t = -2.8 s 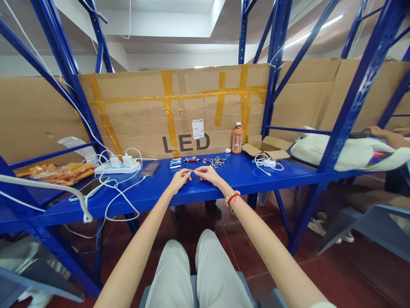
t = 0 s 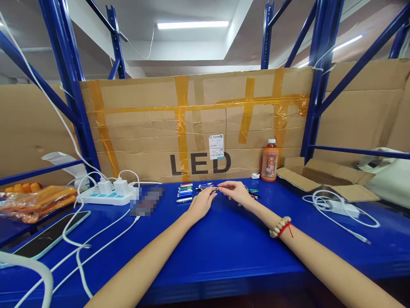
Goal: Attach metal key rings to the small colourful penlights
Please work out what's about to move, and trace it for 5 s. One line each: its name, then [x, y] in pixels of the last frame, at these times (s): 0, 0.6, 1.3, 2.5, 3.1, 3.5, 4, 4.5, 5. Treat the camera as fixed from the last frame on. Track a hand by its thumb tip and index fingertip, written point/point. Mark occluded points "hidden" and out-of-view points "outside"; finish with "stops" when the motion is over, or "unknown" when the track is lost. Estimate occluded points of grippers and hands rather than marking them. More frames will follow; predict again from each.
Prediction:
metal key ring with clasp: [218, 188] [219, 191] [223, 195] [218, 192] [220, 195] [220, 195] [219, 195] [219, 193] [217, 189]
right hand: [218, 188]/[217, 187] [220, 193]/[218, 190] [223, 198]/[224, 197] [216, 194]/[220, 196] [221, 198]/[222, 197] [218, 197]/[224, 199] [216, 196]/[223, 200] [216, 196]/[221, 199] [218, 193]/[217, 189]

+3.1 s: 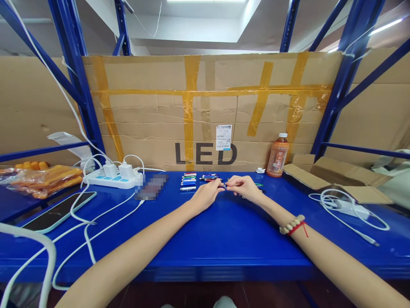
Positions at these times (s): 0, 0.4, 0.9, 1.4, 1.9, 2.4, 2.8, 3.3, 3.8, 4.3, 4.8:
metal key ring with clasp: [225, 186] [225, 186] [224, 186] [224, 184] [222, 180] [223, 180] [225, 184] [224, 185] [236, 169] hidden hidden
right hand: [226, 189]/[226, 188] [224, 188]/[228, 191] [221, 186]/[227, 191] [221, 187]/[225, 190] [223, 184]/[222, 180] [225, 185]/[221, 182] [225, 188]/[224, 188] [222, 185]/[226, 189] [234, 170]/[237, 173] [243, 182]/[238, 177] [236, 182]/[235, 180]

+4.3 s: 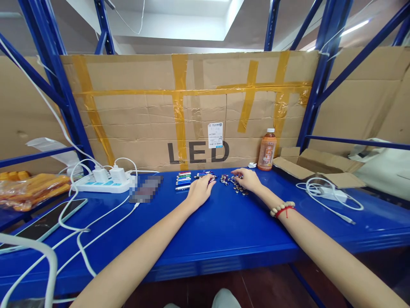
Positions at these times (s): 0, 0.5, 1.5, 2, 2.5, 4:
metal key ring with clasp: hidden hidden hidden hidden [242, 176] [219, 185]
right hand: [237, 177]/[231, 173] [230, 178]/[228, 176] [254, 169]/[249, 164] [244, 181]/[243, 181] [243, 177]/[243, 177] [220, 190]/[218, 187]

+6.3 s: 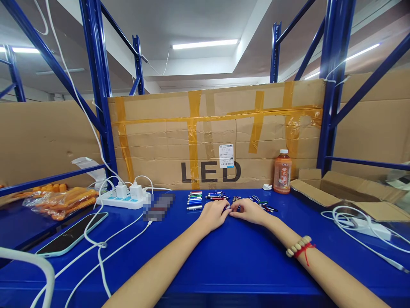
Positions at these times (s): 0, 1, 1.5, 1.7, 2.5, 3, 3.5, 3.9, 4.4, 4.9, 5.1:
small purple penlight: [227, 208] [228, 208] [227, 207] [227, 206] [225, 200] stops
metal key ring with clasp: [231, 210] [231, 211] [231, 208] [231, 207] [230, 198] [231, 201] [227, 199] [230, 202] [231, 205] [227, 201] [228, 200]
left hand: [231, 209]/[229, 208] [230, 209]/[229, 209] [229, 209]/[228, 208] [230, 208]/[228, 208] [225, 203]/[227, 202] [228, 205]/[231, 203] [224, 202]/[229, 198] [227, 205]/[231, 205] [228, 207]/[231, 206] [228, 206]/[229, 204] [227, 204]/[228, 202]
right hand: [230, 213]/[230, 212] [231, 214]/[231, 211] [231, 211]/[231, 207] [231, 208]/[231, 205] [230, 198]/[230, 198] [230, 203]/[231, 202] [228, 201]/[228, 198] [230, 205]/[230, 202] [230, 208]/[232, 206] [227, 200]/[229, 203] [227, 200]/[229, 203]

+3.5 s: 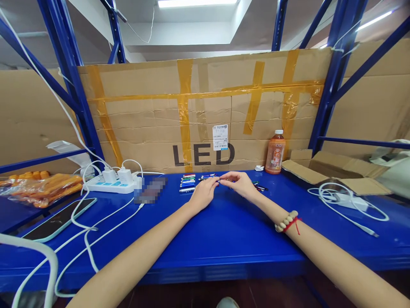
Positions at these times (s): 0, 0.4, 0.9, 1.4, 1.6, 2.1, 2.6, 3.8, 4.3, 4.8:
small purple penlight: [217, 181] [219, 183] [220, 184] [217, 182] [217, 182] [217, 181] [218, 182] [220, 183] [224, 188] [220, 183]
metal key ring with clasp: [220, 180] [222, 183] [223, 185] [219, 182] [220, 181] [220, 180] [221, 181] [223, 182] [227, 186] [223, 183]
left hand: [217, 183]/[222, 179] [219, 186]/[223, 186] [220, 188]/[223, 187] [220, 186]/[221, 185] [219, 185]/[221, 183] [218, 184]/[220, 183] [220, 185]/[220, 183] [221, 186]/[224, 184] [224, 191]/[227, 188] [220, 185]/[224, 188]
right hand: [220, 182]/[220, 179] [222, 186]/[222, 183] [222, 188]/[224, 187] [219, 181]/[221, 184] [219, 181]/[221, 184] [220, 180]/[221, 184] [220, 181]/[221, 182] [223, 183]/[223, 182] [225, 190]/[229, 185] [223, 186]/[222, 184]

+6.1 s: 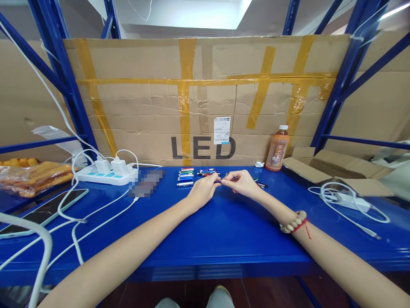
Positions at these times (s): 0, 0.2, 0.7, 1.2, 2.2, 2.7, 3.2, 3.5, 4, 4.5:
metal key ring with clasp: hidden hidden hidden hidden hidden hidden hidden [242, 185] [236, 176] [223, 187]
right hand: [220, 182]/[224, 184] [220, 178]/[223, 181] [223, 175]/[219, 178] [222, 176]/[219, 174] [249, 184]/[256, 187] [246, 189]/[244, 186] [244, 187]/[244, 183] [244, 188]/[242, 183] [236, 179]/[237, 176] [223, 193]/[220, 186]

